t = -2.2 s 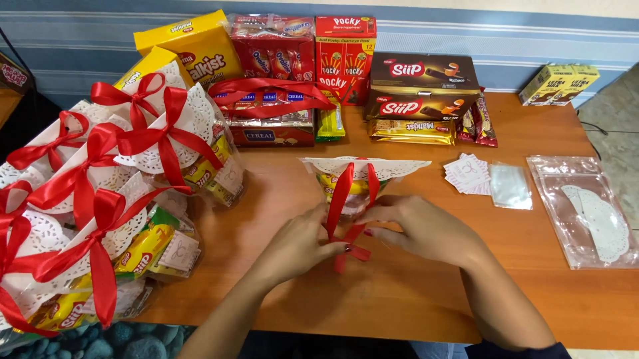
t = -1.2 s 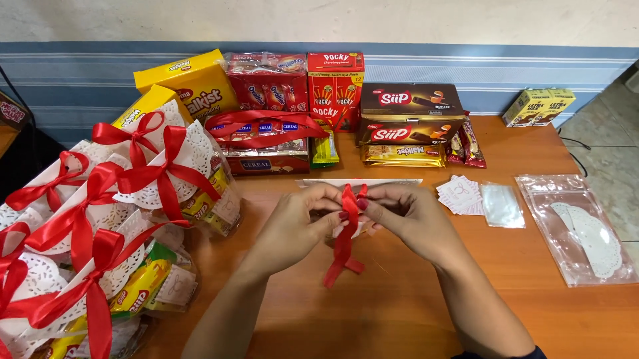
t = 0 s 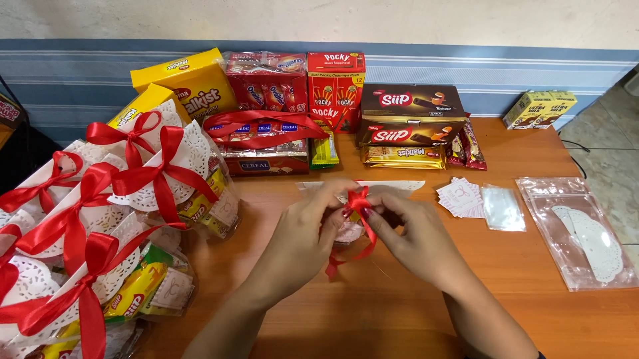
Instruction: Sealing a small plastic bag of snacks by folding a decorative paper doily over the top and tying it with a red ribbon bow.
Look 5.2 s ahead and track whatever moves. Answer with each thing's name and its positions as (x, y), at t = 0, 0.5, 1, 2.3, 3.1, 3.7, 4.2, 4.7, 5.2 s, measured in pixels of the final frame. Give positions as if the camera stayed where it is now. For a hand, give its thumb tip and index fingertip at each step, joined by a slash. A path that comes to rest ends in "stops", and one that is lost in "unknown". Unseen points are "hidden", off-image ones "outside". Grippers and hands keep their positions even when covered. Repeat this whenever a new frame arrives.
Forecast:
red satin ribbon: (359, 209) (361, 212) (358, 213) (358, 206) (363, 213) (364, 213) (353, 207) (352, 201) (356, 195)
left hand: (333, 216)/(355, 191) (346, 215)/(354, 211) (351, 214)/(359, 215) (343, 205)/(351, 205) (338, 207)/(356, 200) (347, 211)/(355, 205) (343, 212)/(351, 194) (331, 201)/(325, 195) (321, 195)/(312, 193)
right hand: (370, 215)/(358, 209) (370, 217)/(362, 214) (368, 207)/(378, 207) (367, 212)/(364, 197) (372, 257)/(350, 249) (380, 257)/(386, 266) (366, 213)/(363, 205) (382, 204)/(375, 197) (403, 198)/(397, 194)

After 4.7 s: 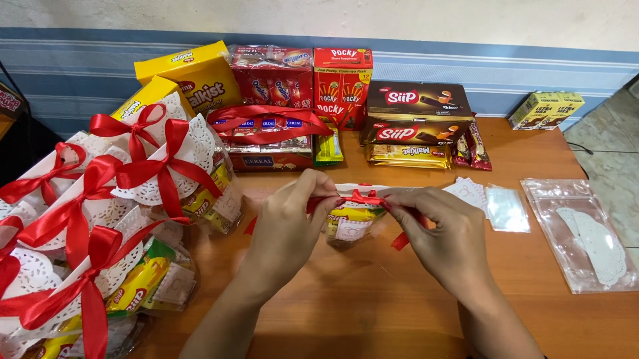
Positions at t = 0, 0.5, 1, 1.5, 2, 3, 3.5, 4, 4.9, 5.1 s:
left hand: (338, 199)/(332, 192) (328, 192)/(319, 191) (325, 192)/(319, 192) (348, 222)/(339, 202) (336, 203)/(337, 202) (329, 189)/(333, 201) (332, 211)/(341, 222) (351, 206)/(359, 207) (365, 210)/(366, 207) (360, 207)/(361, 209)
right hand: (390, 203)/(383, 196) (412, 198)/(406, 193) (417, 198)/(410, 192) (390, 215)/(388, 185) (387, 212)/(385, 195) (397, 202)/(390, 199) (391, 224)/(378, 220) (383, 220)/(381, 220) (379, 199)/(370, 196) (380, 201)/(369, 197)

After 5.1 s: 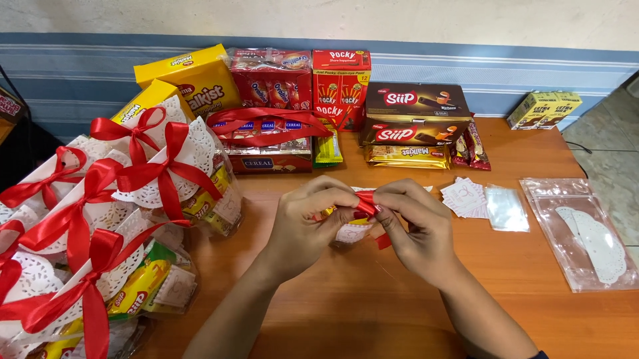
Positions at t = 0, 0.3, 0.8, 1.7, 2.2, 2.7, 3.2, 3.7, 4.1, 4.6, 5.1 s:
red satin ribbon: (365, 203) (366, 209) (366, 218) (364, 216) (363, 215) (361, 216) (366, 220) (365, 217) (367, 220) (363, 215) (366, 208)
left hand: (359, 209)/(360, 210) (360, 209)/(365, 212) (366, 219)/(353, 214) (354, 208)/(346, 221) (350, 224)/(354, 222) (350, 223)/(351, 224) (343, 226)/(333, 239) (356, 231)/(357, 230) (357, 227)/(352, 215) (360, 216)/(356, 212) (352, 194)/(360, 202)
right hand: (379, 202)/(367, 198) (375, 207)/(373, 202) (372, 211)/(372, 206) (382, 211)/(387, 215) (380, 215)/(385, 220) (378, 215)/(381, 221) (386, 217)/(392, 222) (376, 221)/(383, 224) (379, 221)/(381, 228) (372, 215)/(370, 225) (378, 206)/(371, 217)

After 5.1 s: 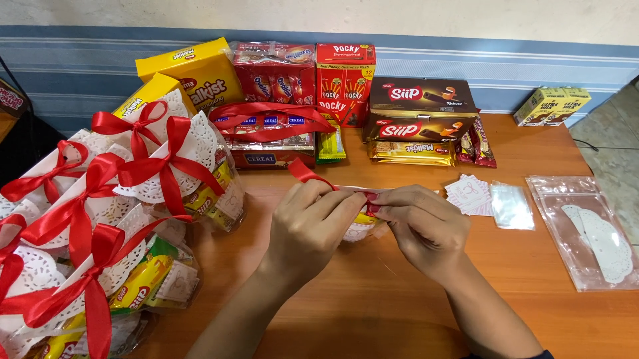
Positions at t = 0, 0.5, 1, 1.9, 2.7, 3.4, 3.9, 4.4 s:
red satin ribbon: (369, 205) (368, 204) (366, 208) (360, 202) (362, 197) stops
left hand: (355, 191)/(364, 199) (353, 193)/(366, 198) (346, 195)/(366, 190) (336, 188)/(347, 188) (322, 176)/(327, 184) (316, 176)/(317, 194) (316, 176)/(316, 193) (321, 193)/(310, 189)
right hand: (382, 203)/(374, 214) (380, 202)/(373, 214) (378, 210)/(369, 219) (388, 207)/(372, 218) (398, 207)/(388, 214) (415, 195)/(406, 204) (417, 183)/(408, 194) (410, 191)/(419, 192)

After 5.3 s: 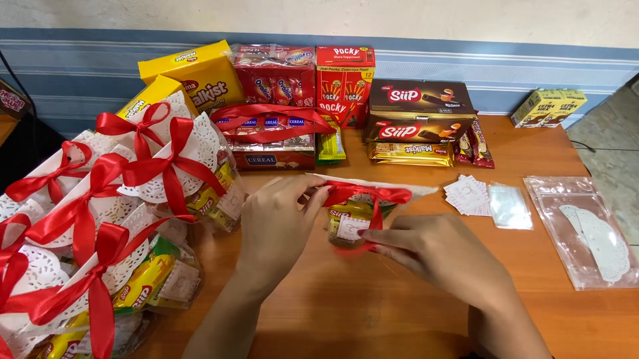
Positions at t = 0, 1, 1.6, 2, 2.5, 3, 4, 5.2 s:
left hand: (324, 189)/(321, 183) (331, 192)/(323, 185) (333, 197)/(335, 192) (341, 199)/(336, 192) (334, 198)/(330, 189) (333, 193)/(322, 191) (364, 193)/(363, 197) (335, 185)/(328, 176)
right hand: (380, 249)/(363, 239) (404, 200)/(395, 193) (403, 186)/(404, 183) (345, 228)/(364, 226) (340, 234)/(350, 243) (351, 216)/(363, 239) (413, 201)/(396, 195) (408, 189)/(404, 185)

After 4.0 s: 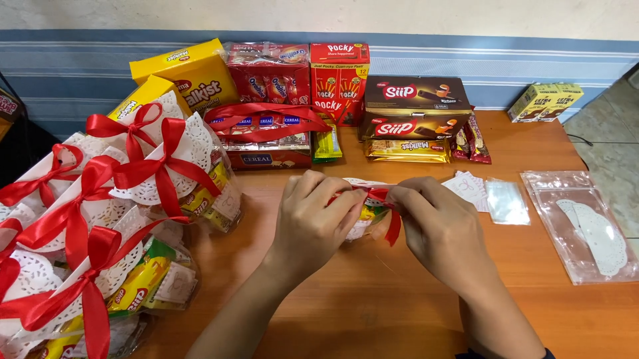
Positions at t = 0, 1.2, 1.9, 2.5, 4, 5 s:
red satin ribbon: (372, 195) (357, 186) (358, 187) (360, 186) (362, 206) (363, 187)
left hand: (359, 192)/(358, 196) (330, 185)/(323, 175) (318, 180)/(313, 186) (324, 195)/(304, 180) (347, 224)/(322, 221) (362, 176)/(357, 179)
right hand: (409, 199)/(392, 193) (403, 187)/(399, 183) (405, 188)/(399, 186) (403, 184)/(424, 195) (365, 219)/(371, 222) (356, 232)/(359, 232)

